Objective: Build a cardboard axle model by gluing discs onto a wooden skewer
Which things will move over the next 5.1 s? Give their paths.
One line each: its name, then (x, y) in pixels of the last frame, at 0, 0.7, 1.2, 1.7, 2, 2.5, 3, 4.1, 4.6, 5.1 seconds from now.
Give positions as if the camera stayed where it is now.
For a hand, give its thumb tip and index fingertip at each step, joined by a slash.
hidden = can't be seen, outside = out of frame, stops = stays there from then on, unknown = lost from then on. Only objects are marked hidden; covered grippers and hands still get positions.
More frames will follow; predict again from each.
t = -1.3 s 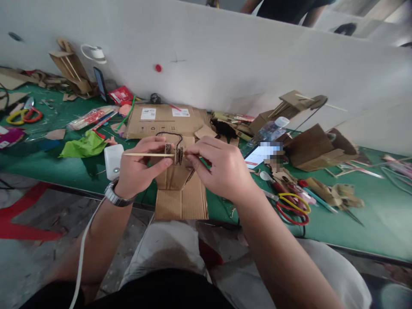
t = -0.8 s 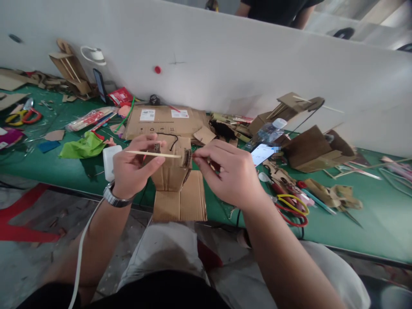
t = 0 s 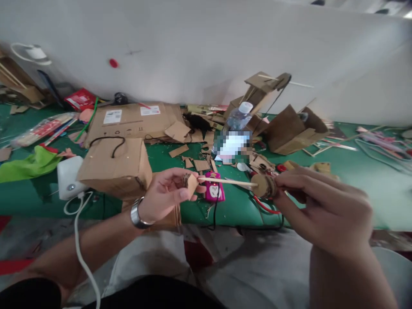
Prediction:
wooden skewer with cardboard disc wheel: (259, 185) (248, 195) (247, 195) (247, 196) (247, 197) (245, 197) stops
small stacked cardboard disc: (191, 185) (201, 177) stops
left hand: (193, 193)/(198, 179) (202, 179)/(204, 173) (202, 181)/(205, 174) (203, 182)/(206, 174) (205, 184)/(207, 176) (205, 185)/(206, 176) (205, 188)/(207, 177) (205, 188)/(207, 178) (204, 184)/(205, 177) (204, 181)/(205, 174)
right hand: (273, 183)/(270, 187) (260, 197)/(254, 199) (257, 197)/(254, 200) (257, 199)/(254, 201) (257, 199)/(254, 203) (254, 199)/(253, 203) (253, 198)/(253, 203) (246, 198)/(250, 208) (251, 197)/(252, 204) (253, 200)/(251, 204)

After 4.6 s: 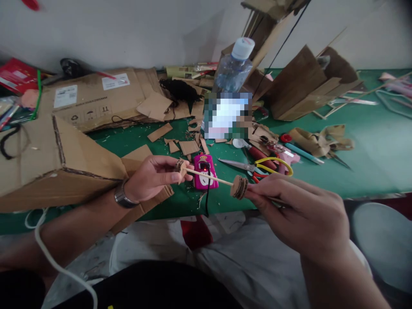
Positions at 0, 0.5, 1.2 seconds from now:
wooden skewer with cardboard disc wheel: (237, 186) (237, 188) (232, 178)
left hand: (183, 177)/(186, 167) (182, 174)/(186, 162) (177, 170)/(178, 154)
right hand: (248, 187)/(249, 199) (250, 189)/(247, 197) (241, 179)/(237, 182)

